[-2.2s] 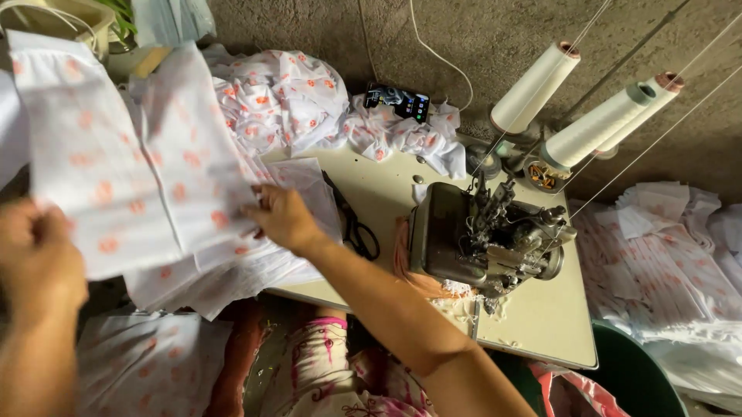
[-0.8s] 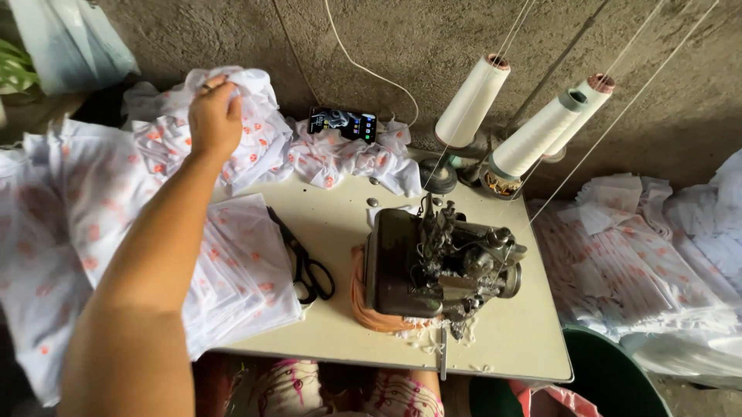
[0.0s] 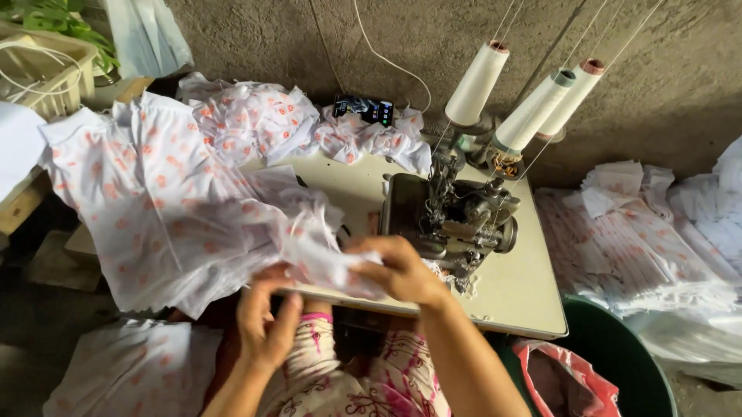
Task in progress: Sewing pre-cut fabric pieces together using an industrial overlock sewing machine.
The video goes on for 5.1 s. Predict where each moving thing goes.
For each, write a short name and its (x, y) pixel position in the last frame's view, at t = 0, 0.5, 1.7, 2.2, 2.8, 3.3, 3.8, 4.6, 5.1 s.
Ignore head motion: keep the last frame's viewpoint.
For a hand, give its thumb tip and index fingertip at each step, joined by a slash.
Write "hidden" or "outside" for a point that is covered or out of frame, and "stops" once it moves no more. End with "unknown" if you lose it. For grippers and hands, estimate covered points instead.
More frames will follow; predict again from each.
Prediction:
white baby pants with orange print: (315, 246) (475, 365) (345, 302) (355, 305) (365, 299) (382, 304) (377, 306) (403, 317) (394, 283)
crumpled white printed fabric piece: (315, 246) (466, 366) (416, 364) (440, 374) stops
left hand: (294, 294)/(289, 275) (378, 329)/(382, 276) (342, 256)/(345, 248) (376, 265)/(381, 265) (383, 261)/(389, 261) (402, 262)/(414, 261) (370, 258)/(376, 255) (449, 274)/(431, 257) (433, 241)/(447, 228)
right hand: (357, 266)/(351, 265) (510, 323)/(506, 325) (414, 387)/(408, 381) outside/(494, 390) unknown

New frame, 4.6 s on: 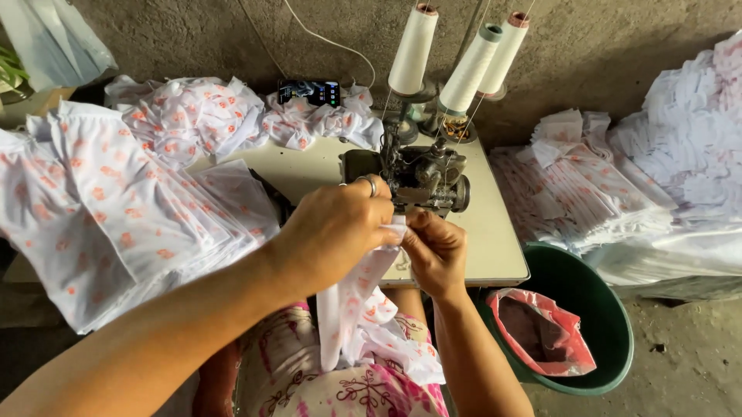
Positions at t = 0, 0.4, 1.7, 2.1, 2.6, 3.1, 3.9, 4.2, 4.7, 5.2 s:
white baby pants with orange print: (354, 290) (338, 258) (356, 285) (368, 287) (377, 288) (368, 278) (358, 250) (362, 246) (366, 218) (370, 239)
left hand: (395, 240)/(376, 227) (361, 208)/(371, 193) (378, 212)/(372, 208) (381, 240)/(386, 210) (378, 232)/(390, 207) (390, 235)/(390, 215) (389, 233)/(390, 218) (389, 229)/(392, 220) (383, 272)/(372, 248) (340, 300)/(339, 305)
right hand: (397, 228)/(410, 246) (352, 269)/(359, 269) (364, 323)/(365, 329) (385, 324)/(387, 328) (400, 316)/(401, 316) (385, 306)/(392, 309) (383, 263)/(386, 265) (384, 253)/(389, 257) (384, 286)/(384, 280) (409, 323)/(408, 302)

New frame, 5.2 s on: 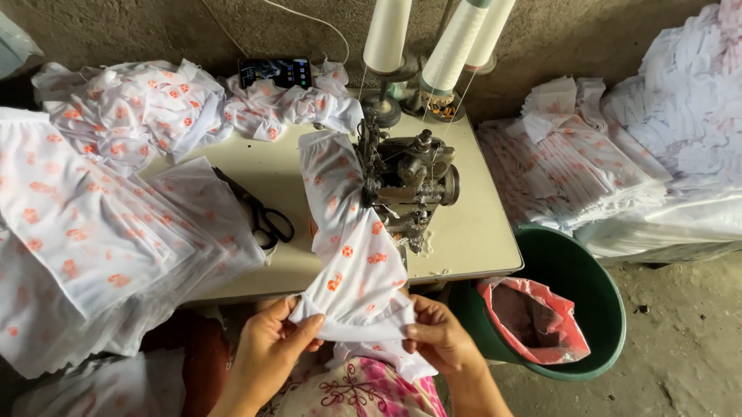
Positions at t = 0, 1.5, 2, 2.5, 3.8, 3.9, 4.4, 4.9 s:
white baby pants with orange print: (351, 243) (361, 241) (343, 241) (344, 245) (342, 218) (342, 215) (340, 210) (336, 180)
left hand: (321, 318)/(320, 323) (400, 307)/(430, 335) (300, 193)/(293, 203) (329, 244)/(319, 231) (371, 232)/(373, 214) (372, 230)/(374, 220) (328, 166)/(342, 151) (332, 130)/(325, 127)
right hand: (399, 331)/(396, 307) (444, 313)/(451, 310) (414, 328)/(419, 314) (395, 335)/(403, 325) (364, 296)/(370, 295) (365, 293)/(376, 291) (370, 267)/(386, 273) (368, 238)/(359, 229)

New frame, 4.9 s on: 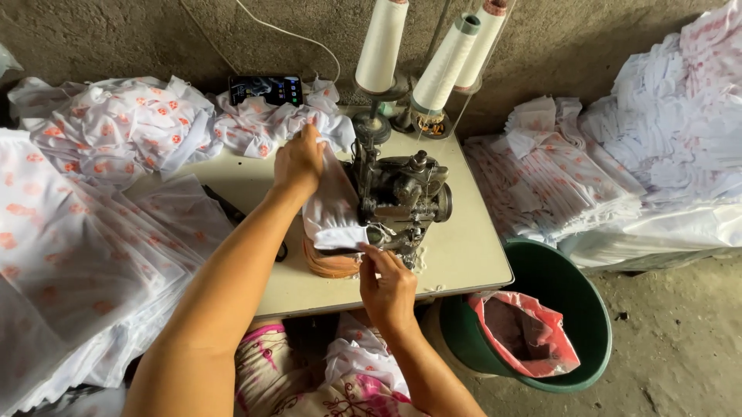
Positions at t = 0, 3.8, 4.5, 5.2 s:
white baby pants with orange print: (329, 197) outside outside outside
white baby pants with orange print: hidden hidden (138, 109) (184, 196)
left hand: (324, 147)/(317, 145) outside (167, 130)/(157, 116) (156, 160)/(154, 142)
right hand: (364, 256)/(354, 247) (89, 260)/(89, 221) (340, 384)/(327, 367) (286, 289)/(288, 251)

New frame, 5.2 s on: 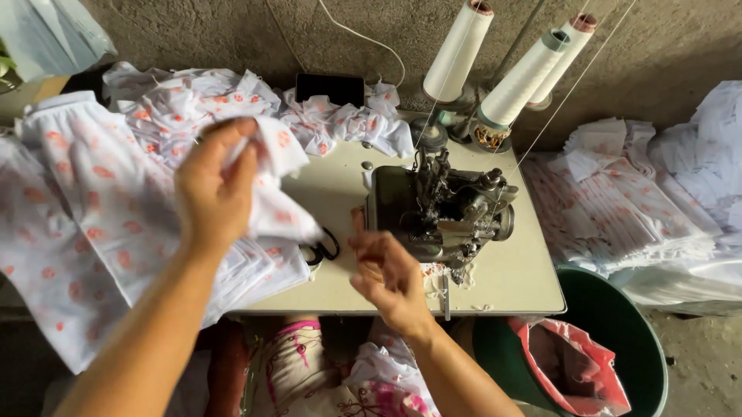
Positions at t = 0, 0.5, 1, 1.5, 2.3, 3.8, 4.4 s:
white baby pants with orange print: (269, 185) (301, 289) (405, 348) (385, 313) (383, 305) (415, 335) (407, 340)
left hand: (249, 149)/(251, 132) (254, 238)/(223, 201) (414, 364)/(386, 310) (352, 293)/(371, 279) (386, 285)/(383, 261) (366, 283)/(360, 276) (332, 289)/(342, 284)
right hand: (349, 284)/(352, 247) (355, 367)/(350, 364) (411, 325)/(413, 335) (417, 322)/(414, 311) (362, 325)/(401, 319) (461, 311)/(486, 289) (476, 301)/(476, 293)

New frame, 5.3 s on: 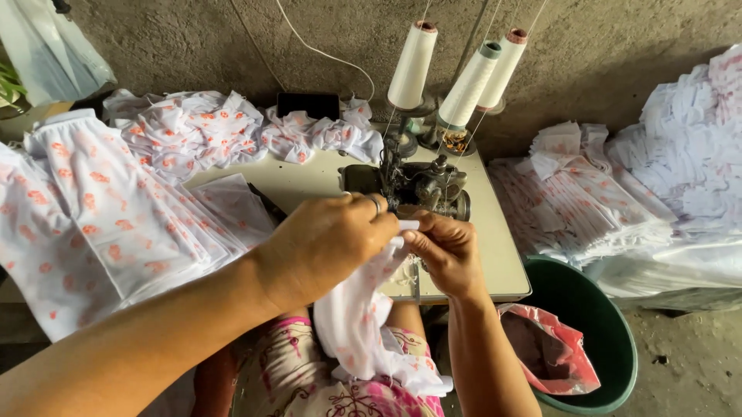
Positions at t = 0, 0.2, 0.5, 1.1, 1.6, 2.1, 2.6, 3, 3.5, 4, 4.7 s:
white baby pants with orange print: (357, 301) (340, 313) (342, 294) (336, 254) (336, 250) (361, 286) (371, 298) (378, 301) (373, 299) (366, 288) (363, 260)
left hand: (375, 229)/(377, 238) (411, 261)/(393, 256) (402, 240)/(377, 224) (320, 191)/(323, 179) (319, 187)/(324, 175) (385, 223)/(384, 222) (375, 253)/(390, 222) (382, 256)/(389, 223) (392, 241)/(393, 219) (390, 241)/(391, 221) (393, 246)/(390, 227)
right hand: (405, 239)/(400, 237) (405, 225)/(404, 228) (411, 222)/(423, 223) (387, 282)/(389, 273) (387, 291)/(392, 290) (367, 337)/(369, 338) (389, 332)/(388, 333) (402, 328)/(401, 326) (388, 327)/(389, 328) (384, 310)/(388, 315) (387, 278)/(386, 279)

